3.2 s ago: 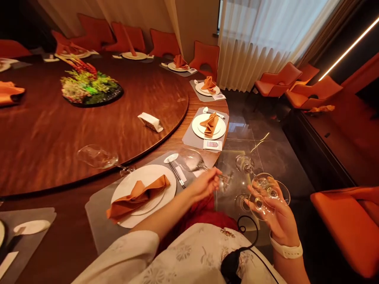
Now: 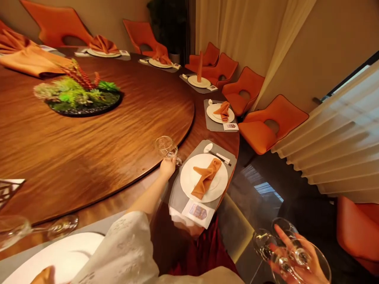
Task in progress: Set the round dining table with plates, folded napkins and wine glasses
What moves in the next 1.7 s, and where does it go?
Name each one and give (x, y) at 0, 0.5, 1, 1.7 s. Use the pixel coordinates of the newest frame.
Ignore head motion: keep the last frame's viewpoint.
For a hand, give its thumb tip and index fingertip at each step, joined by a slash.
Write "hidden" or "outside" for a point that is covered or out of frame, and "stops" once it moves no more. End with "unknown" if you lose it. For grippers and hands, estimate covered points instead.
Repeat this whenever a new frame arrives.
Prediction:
clear wine glass: hidden hidden (282, 146) (191, 108)
bunch of wine glasses: hidden (296, 177) (319, 142) (271, 91)
left hand: (175, 157)/(177, 162) (188, 162)/(181, 164) (287, 144)/(287, 149) (198, 109)/(199, 114)

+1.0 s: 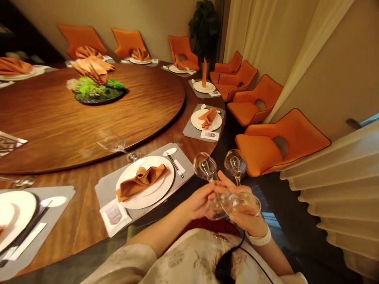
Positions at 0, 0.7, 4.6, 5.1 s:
clear wine glass: (208, 175) (175, 110) hidden hidden
bunch of wine glasses: (238, 188) (256, 100) hidden hidden
left hand: (214, 173)/(220, 181) (183, 113)/(184, 117) (148, 35)/(150, 39) (108, 32)/(112, 38)
right hand: (233, 216)/(232, 194) (253, 105)/(256, 100) unknown

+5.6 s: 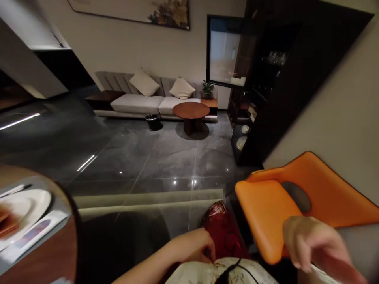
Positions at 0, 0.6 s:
left hand: (215, 269)/(215, 271) (205, 130)/(204, 133)
right hand: (296, 235)/(270, 225) (218, 111)/(216, 113)

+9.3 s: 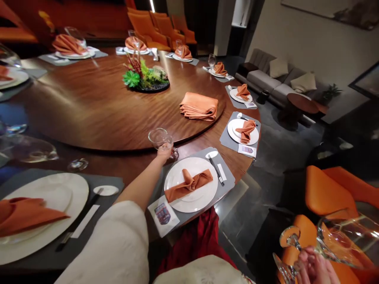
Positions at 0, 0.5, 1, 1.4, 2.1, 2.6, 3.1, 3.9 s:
clear wine glass: hidden (312, 163) (313, 148) (285, 142) (282, 138) (285, 138) (290, 138) (290, 140)
clear wine glass: hidden (315, 204) (342, 176) (333, 161) (327, 149) (331, 151) (335, 152) (338, 154)
left hand: (173, 144)/(171, 147) (177, 145)/(175, 148) (181, 153)/(175, 156) (222, 176)/(221, 177) (216, 182)/(214, 182) (219, 180)/(215, 178) (224, 175)/(216, 171) (226, 174)/(217, 170)

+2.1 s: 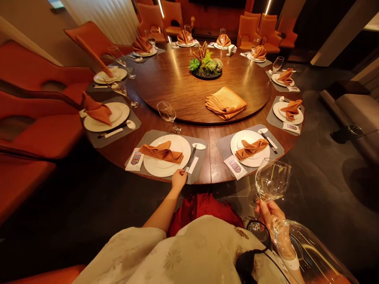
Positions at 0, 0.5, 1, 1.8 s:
clear wine glass: (271, 183) (275, 187) (282, 192) (281, 195)
clear wine glass: (302, 251) (310, 263) (321, 276) outside
left hand: (184, 173)/(184, 172) (186, 172)/(186, 170) (192, 172)/(191, 164) (195, 173)/(192, 164)
right hand: (259, 201)/(258, 207) (263, 206)/(261, 209) (270, 214)/(266, 214) (269, 219)/(265, 219)

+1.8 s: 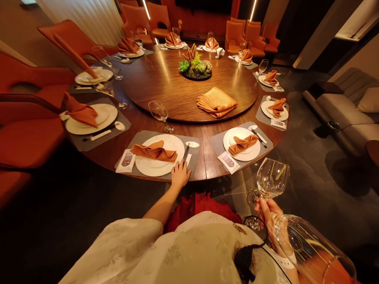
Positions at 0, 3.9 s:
clear wine glass: (270, 181) (238, 107)
clear wine glass: (305, 246) (258, 102)
left hand: (189, 170)/(186, 162) (263, 106)/(260, 107)
right hand: (260, 199)/(257, 202) (308, 126)/(304, 127)

